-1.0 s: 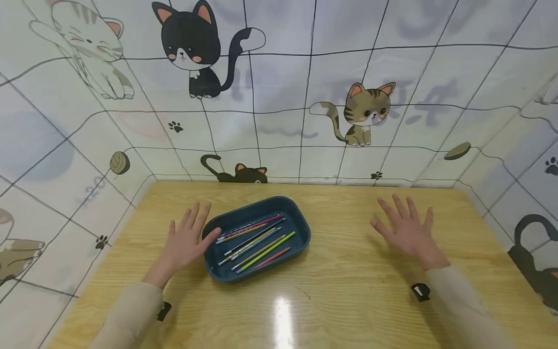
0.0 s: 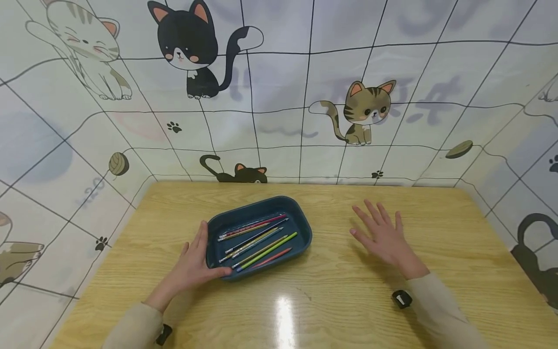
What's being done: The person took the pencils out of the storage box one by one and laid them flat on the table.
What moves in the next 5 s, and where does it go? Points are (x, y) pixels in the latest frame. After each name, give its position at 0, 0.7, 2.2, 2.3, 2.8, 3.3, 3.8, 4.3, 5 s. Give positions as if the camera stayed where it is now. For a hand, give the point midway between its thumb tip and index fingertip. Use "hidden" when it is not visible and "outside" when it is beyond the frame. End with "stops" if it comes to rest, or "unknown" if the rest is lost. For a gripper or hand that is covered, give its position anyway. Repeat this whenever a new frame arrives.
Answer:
dark blue storage box: (258, 238) (257, 231) stops
pink pencil with yellow eraser: (272, 259) (272, 259) hidden hidden hidden (252, 244) (261, 227) (294, 220) (329, 217)
left hand: (221, 244) (220, 228) (225, 226) stops
right hand: (357, 218) (320, 221) (275, 250) (274, 251) (269, 249) (269, 243) (281, 231) (314, 226) (346, 223)

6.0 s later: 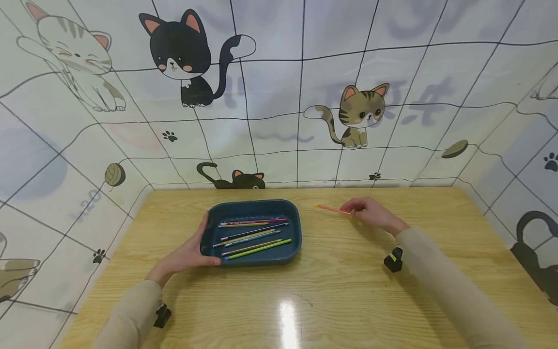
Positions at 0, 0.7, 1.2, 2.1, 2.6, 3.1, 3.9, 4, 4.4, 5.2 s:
right hand: (350, 212) (348, 209) (346, 210) (343, 207) (343, 208) (343, 208) (319, 203) (310, 205) (285, 219) (262, 248)

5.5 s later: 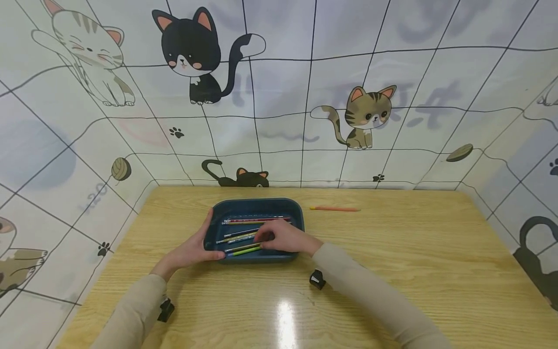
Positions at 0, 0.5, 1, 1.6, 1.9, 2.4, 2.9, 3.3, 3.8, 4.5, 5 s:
lime green pencil: (258, 248) (258, 248) (258, 248) (262, 247) (259, 245) (258, 239) (258, 230) (277, 222) (305, 216) (340, 219) (343, 221)
right hand: (261, 245) (262, 247) (264, 246) (275, 244) (270, 243) (265, 239) (273, 229) (291, 223) (319, 217) (354, 220) (355, 223)

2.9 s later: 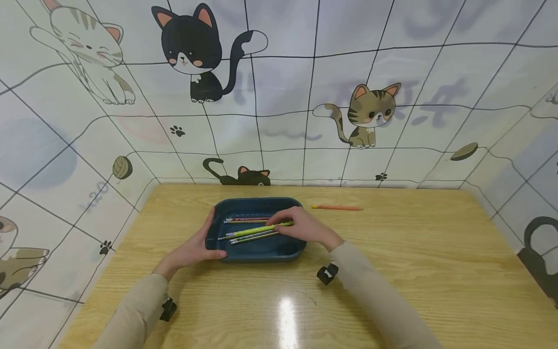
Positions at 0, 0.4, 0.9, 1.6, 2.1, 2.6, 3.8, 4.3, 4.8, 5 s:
lime green pencil: (260, 230) (279, 222) (307, 216) (343, 219) (345, 221) (343, 218) stops
right hand: (274, 228) (293, 222) (321, 216) (356, 220) (357, 222) (357, 219) (363, 216) (364, 215) (367, 206) (360, 207)

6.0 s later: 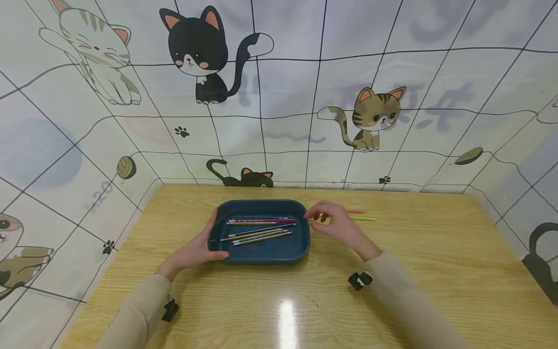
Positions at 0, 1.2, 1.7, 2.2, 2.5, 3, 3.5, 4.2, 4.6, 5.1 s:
right hand: (310, 221) (270, 234) (264, 239) (261, 243) (263, 243) (267, 239) (266, 240) (264, 241) (263, 238) (264, 231)

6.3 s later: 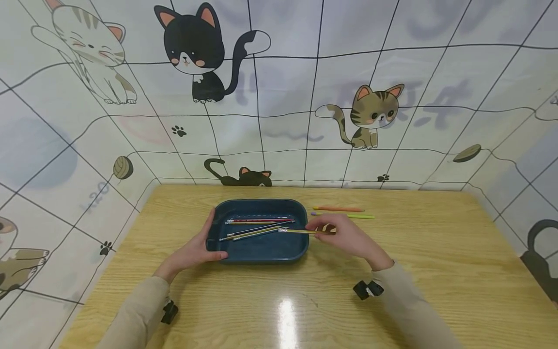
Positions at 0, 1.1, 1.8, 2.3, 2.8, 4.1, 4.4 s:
gold pencil with white eraser: (309, 232) (344, 228) (345, 225) stops
right hand: (314, 233) (350, 231) (350, 226) (348, 225) (347, 224) stops

